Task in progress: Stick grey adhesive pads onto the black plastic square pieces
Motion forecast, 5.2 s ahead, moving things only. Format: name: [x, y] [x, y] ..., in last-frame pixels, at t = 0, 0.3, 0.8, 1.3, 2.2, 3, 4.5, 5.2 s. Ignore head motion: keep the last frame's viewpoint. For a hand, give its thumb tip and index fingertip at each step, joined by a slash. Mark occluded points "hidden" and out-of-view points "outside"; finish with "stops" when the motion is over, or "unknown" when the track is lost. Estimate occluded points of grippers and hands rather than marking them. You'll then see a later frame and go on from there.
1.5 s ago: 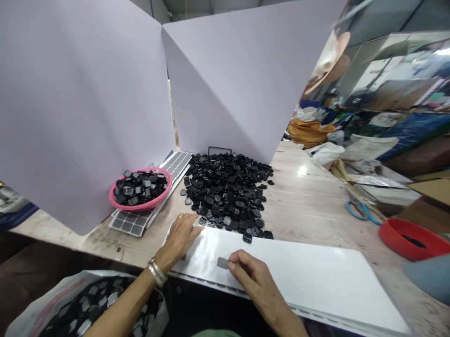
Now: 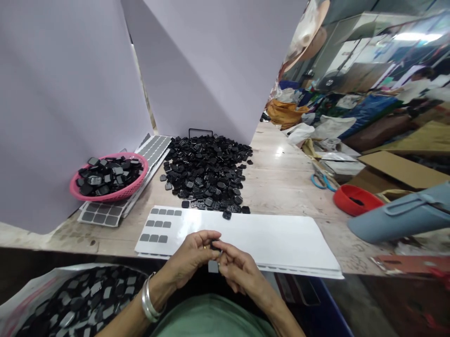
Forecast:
long white backing sheet with grey pads: [236, 239] [236, 239] [236, 239] [236, 239] [236, 239] [236, 239] [238, 237] [247, 233]
black plastic square piece: [226, 214] [226, 214] [226, 214] [226, 214] [226, 214] [229, 214] [179, 207] [197, 228]
grey adhesive pad: [213, 267] [212, 271] [225, 249] [221, 250] hidden hidden hidden hidden
left hand: [221, 254]/[220, 237] [223, 258]/[221, 240] [227, 260]/[223, 243] [227, 263]/[226, 245] [120, 298]/[128, 291] [228, 219]/[230, 216] [179, 209]/[179, 209] [190, 235]/[196, 229]
right hand: [220, 265]/[210, 242] [221, 269]/[212, 246] [236, 254]/[229, 241] [234, 255]/[224, 249] [231, 251]/[225, 249] [251, 253]/[243, 251] [249, 241]/[243, 248] [245, 244]/[238, 233]

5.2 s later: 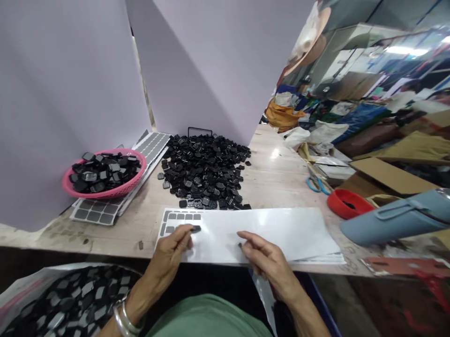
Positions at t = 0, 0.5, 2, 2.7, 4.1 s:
long white backing sheet with grey pads: [246, 235] [257, 242] [269, 242] [259, 246] [259, 246]
black plastic square piece: [195, 228] [208, 253] [199, 242] [213, 239] [212, 240]
grey adhesive pad: [197, 216] [197, 216] [202, 210] [217, 236] [212, 239]
left hand: [188, 236]/[194, 229] [213, 258]/[214, 242] [200, 250]/[205, 231] [221, 249]/[213, 232] [223, 245]/[213, 234]
right hand: [244, 245]/[236, 234] [216, 261]/[206, 248] [208, 209]/[210, 216] [229, 239]/[222, 236] [224, 244]/[217, 245]

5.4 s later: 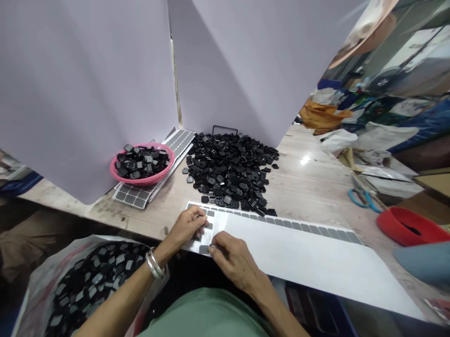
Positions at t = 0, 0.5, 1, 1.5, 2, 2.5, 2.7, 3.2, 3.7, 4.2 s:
black plastic square piece: [205, 198] [205, 198] [216, 217] [230, 242] [227, 237] [238, 242] [239, 243] [237, 244] [207, 220] hidden
grey adhesive pad: [204, 250] [224, 248] [240, 249] [233, 259] [239, 244] [242, 241] [242, 242] [239, 243] hidden hidden
left hand: [207, 216]/[203, 217] [159, 230]/[160, 224] [211, 194]/[209, 198] [236, 249]/[239, 236] [237, 248]/[233, 234] [250, 254]/[243, 238] [252, 255]/[245, 239] [250, 254]/[244, 240] [215, 223]/[215, 223] [206, 236]/[215, 235]
right hand: [214, 245]/[216, 249] [235, 246]/[233, 251] [249, 248]/[243, 245] [239, 255]/[233, 238] [249, 248]/[244, 237] [255, 248]/[247, 240] [256, 249]/[247, 241] [254, 250]/[245, 247] [257, 234]/[250, 232] [221, 214]/[220, 215]

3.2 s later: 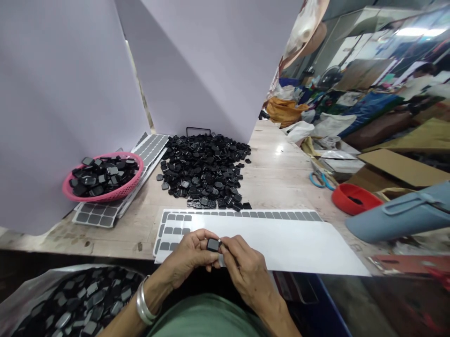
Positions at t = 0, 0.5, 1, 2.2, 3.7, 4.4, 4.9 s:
black plastic square piece: [213, 245] [184, 225] hidden hidden hidden hidden hidden
black plastic square piece: hidden hidden hidden hidden [200, 255] [209, 252] [212, 251]
grey adhesive pad: hidden hidden hidden [202, 230] [212, 278] [214, 248] [212, 250]
left hand: [221, 255]/[218, 240] [189, 229]/[190, 228] [184, 243]/[193, 239] [109, 248]/[113, 236] [201, 266]/[205, 247] [214, 262]/[214, 245] [217, 262]/[217, 244]
right hand: [227, 248]/[219, 247] [230, 231]/[225, 230] [197, 217]/[197, 218] [208, 227]/[211, 235] [213, 267]/[208, 249] [227, 252]/[218, 245] [226, 255]/[216, 249]

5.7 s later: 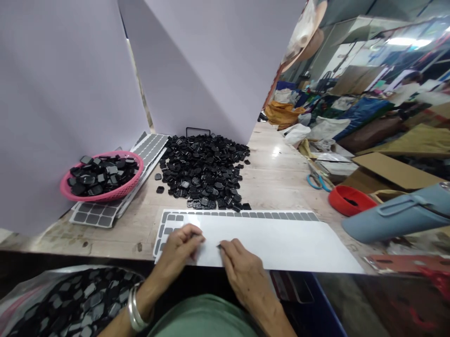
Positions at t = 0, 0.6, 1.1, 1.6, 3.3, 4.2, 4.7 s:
black plastic square piece: hidden hidden hidden hidden [201, 249] [213, 250] [210, 250]
grey adhesive pad: [185, 232] [185, 232] [183, 237] [194, 246] [215, 263] [213, 249] [210, 248]
left hand: [201, 234]/[199, 233] [188, 219]/[188, 217] [182, 218]/[182, 216] [111, 249]/[110, 247] [209, 263]/[209, 245] [223, 261]/[218, 245] [214, 244]/[212, 245]
right hand: [228, 251]/[221, 251] [198, 233]/[196, 234] [194, 232]/[196, 239] [203, 241]/[205, 249] [223, 259]/[218, 245] [227, 253]/[219, 251] [221, 254]/[216, 258]

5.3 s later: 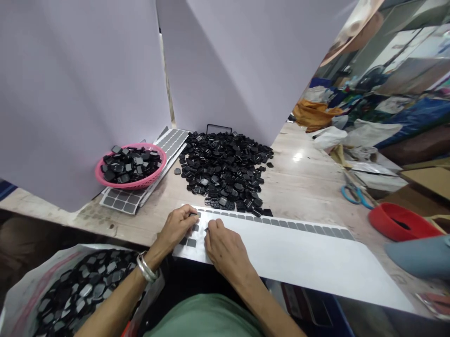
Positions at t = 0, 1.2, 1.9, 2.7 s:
grey adhesive pad: [195, 228] [215, 239] [230, 248] [224, 249]
left hand: [200, 216]/[198, 216] [105, 261]/[102, 260] [188, 187]/[190, 189] [196, 188]/[194, 183]
right hand: [211, 234]/[209, 233] [221, 237]/[226, 246] [237, 249]/[234, 254] [233, 248]/[232, 257]

